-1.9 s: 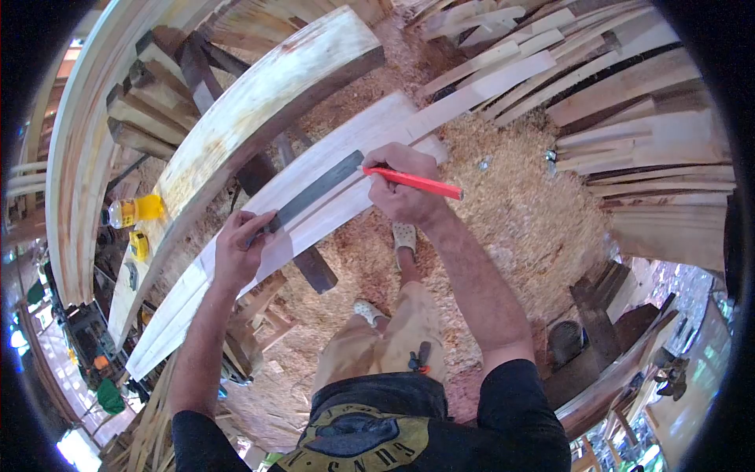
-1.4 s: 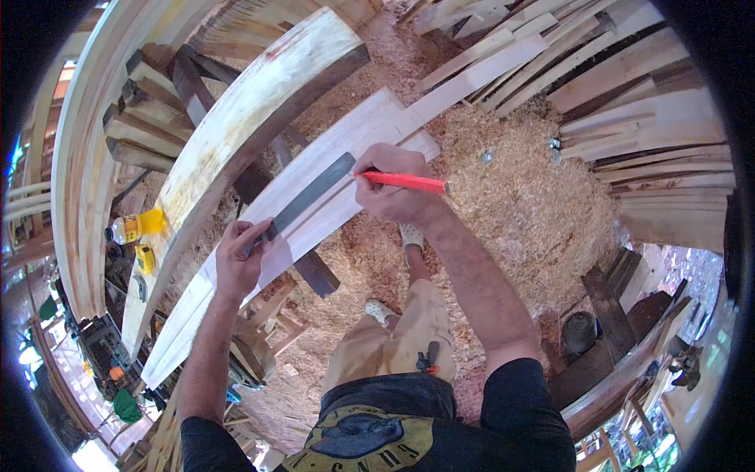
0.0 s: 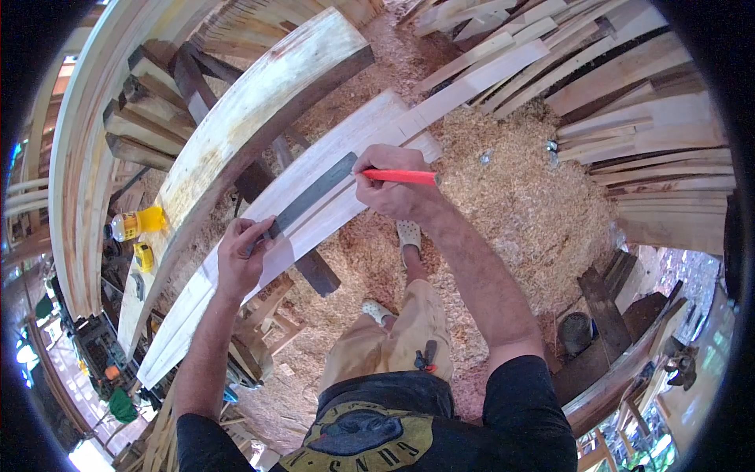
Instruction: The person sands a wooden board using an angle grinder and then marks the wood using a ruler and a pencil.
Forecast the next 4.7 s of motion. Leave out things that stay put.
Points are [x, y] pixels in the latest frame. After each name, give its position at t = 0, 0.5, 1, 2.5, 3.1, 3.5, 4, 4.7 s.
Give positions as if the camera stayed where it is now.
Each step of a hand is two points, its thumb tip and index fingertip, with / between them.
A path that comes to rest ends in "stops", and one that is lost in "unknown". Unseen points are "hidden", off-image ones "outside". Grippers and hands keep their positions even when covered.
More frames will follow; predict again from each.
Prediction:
red carpenter's pencil: [396, 176] [396, 176] [395, 178] [421, 158] [425, 153] [423, 154] [421, 154] [375, 192]
right hand: [363, 175]/[361, 170] [363, 175]/[362, 171] [361, 178]/[362, 174] [374, 172]/[375, 169] [375, 167]/[376, 164] [374, 167]/[375, 164] [373, 168]/[374, 165] [340, 193]/[338, 189]

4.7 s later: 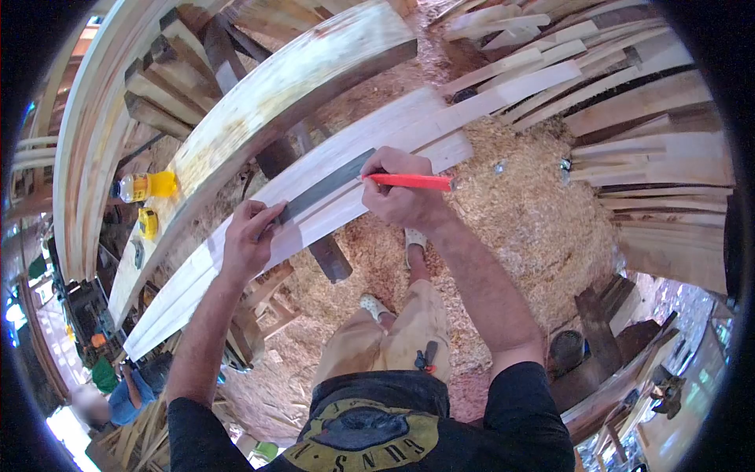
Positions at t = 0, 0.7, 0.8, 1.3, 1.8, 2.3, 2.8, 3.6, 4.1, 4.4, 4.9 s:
red carpenter's pencil: [407, 181] [401, 181] [400, 181] [399, 182] [400, 184] [401, 184] [402, 184] [389, 191] stops
right hand: [371, 177]/[371, 173] [365, 181]/[367, 175] [364, 180]/[366, 175] [365, 181]/[365, 176] [363, 182]/[364, 177] [363, 183]/[365, 178] [364, 182]/[365, 178] [351, 190]/[352, 186] stops

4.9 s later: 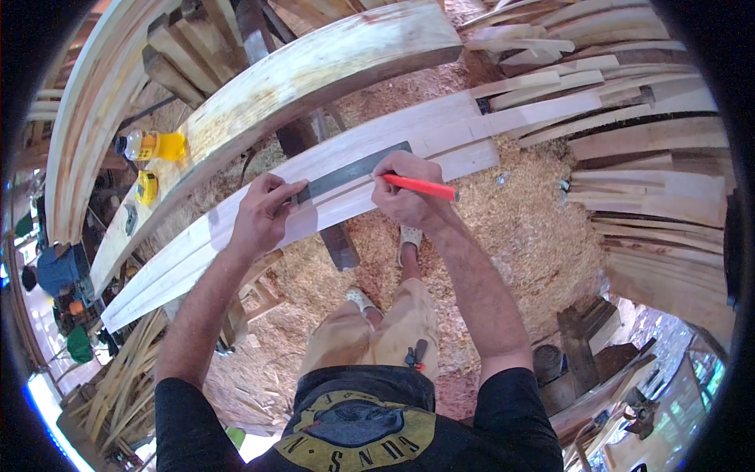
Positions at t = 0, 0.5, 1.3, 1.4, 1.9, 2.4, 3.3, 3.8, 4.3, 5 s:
dark metal ruler: [352, 171] [351, 173] [338, 180] [329, 184] [312, 192] stops
red carpenter's pencil: [418, 185] [418, 187] [446, 171] [446, 171] [448, 169] [446, 169] [408, 188] [390, 193] stops
left hand: [289, 208]/[305, 184] [287, 209]/[304, 183] [278, 216]/[291, 192] [271, 220]/[283, 196] [256, 228]/[268, 204] stops
right hand: [380, 178]/[380, 174] [378, 180]/[382, 176] [398, 172]/[399, 171] [398, 172]/[399, 170] [399, 170]/[401, 170] [398, 170]/[399, 169] [363, 187]/[365, 184] [350, 193]/[352, 187] stops

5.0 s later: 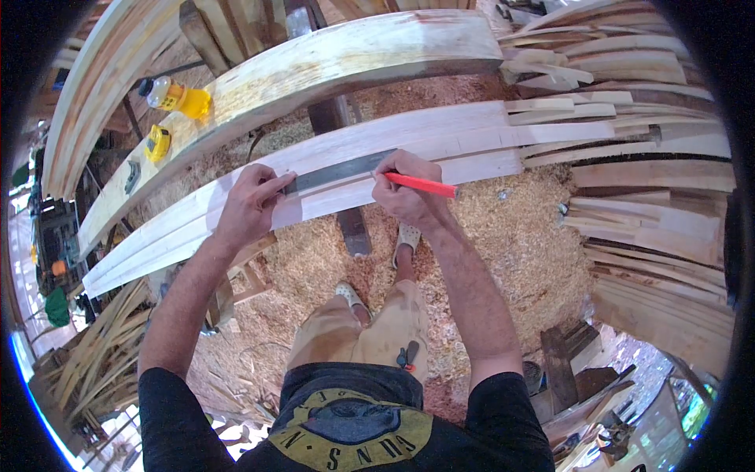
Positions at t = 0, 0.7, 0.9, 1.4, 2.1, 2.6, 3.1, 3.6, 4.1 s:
dark metal ruler: [341, 170] [340, 170] [341, 170] [340, 170] [340, 170] [340, 170] [340, 171] [340, 170] [317, 178]
red carpenter's pencil: [419, 183] [418, 185] [418, 183] [412, 184] [405, 187] [404, 186] [405, 188] [414, 181] [439, 171]
left hand: [275, 200]/[292, 177] [276, 200]/[293, 176] [277, 200]/[293, 176] [276, 200]/[292, 177] [278, 198]/[292, 177] [278, 198]/[292, 178] [277, 199]/[292, 177] [278, 198]/[291, 178] [261, 207]/[270, 185]
right hand: [379, 176]/[384, 173] [379, 175]/[384, 172] [380, 176]/[383, 172] [369, 179]/[371, 173] [365, 181]/[367, 174] [364, 181]/[367, 175] [365, 181]/[367, 176] [369, 179]/[371, 175] [391, 166]/[392, 163]

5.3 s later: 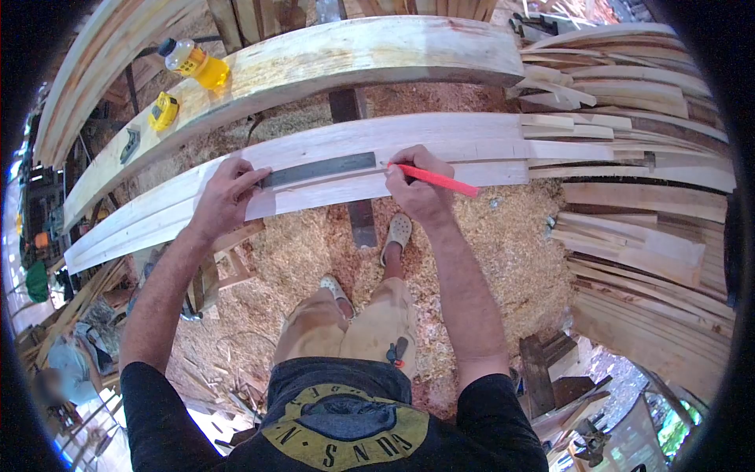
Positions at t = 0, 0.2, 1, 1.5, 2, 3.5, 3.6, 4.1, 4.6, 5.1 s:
red carpenter's pencil: [433, 178] [428, 180] [427, 180] [448, 172] [394, 196] [393, 187] [393, 189] stops
right hand: [393, 166]/[396, 162] [389, 166]/[391, 163] [386, 167]/[390, 163] [402, 160]/[404, 157] [355, 180]/[357, 176] [352, 179]/[354, 175] [353, 179]/[356, 175] [353, 179]/[355, 173] [353, 178]/[355, 173] [346, 179]/[348, 174]

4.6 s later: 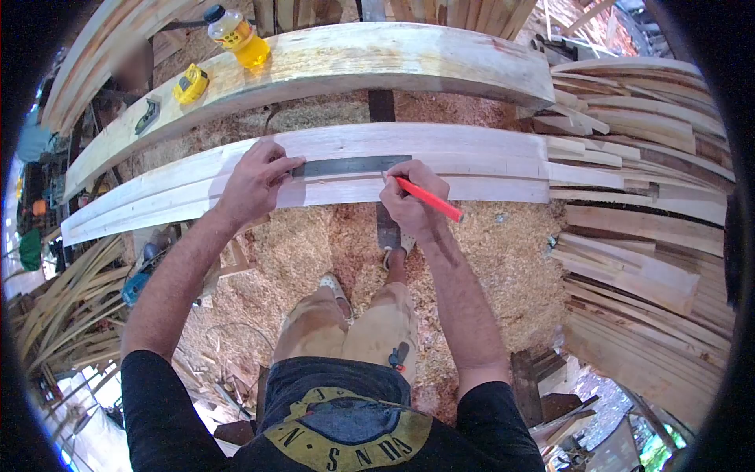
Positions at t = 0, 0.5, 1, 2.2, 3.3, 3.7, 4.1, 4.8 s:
dark metal ruler: [352, 165] [351, 166] [351, 166] [350, 166] [351, 166] [349, 166] [312, 168] [307, 171]
red carpenter's pencil: [427, 197] [426, 198] [416, 195] [413, 195] [485, 172] [460, 187] [425, 182] [419, 181]
left hand: [285, 180]/[300, 162] [286, 181]/[300, 160] [286, 182]/[301, 161] [285, 178]/[300, 161] [285, 176]/[300, 160] [283, 181]/[297, 162] [252, 183]/[264, 166] [247, 186]/[258, 166]
right hand: [391, 179]/[394, 173] [385, 179]/[388, 173] [376, 180]/[379, 175] [375, 177]/[378, 173] [458, 174]/[446, 170] [431, 189]/[417, 163] [397, 185]/[380, 163] [392, 187]/[374, 167]

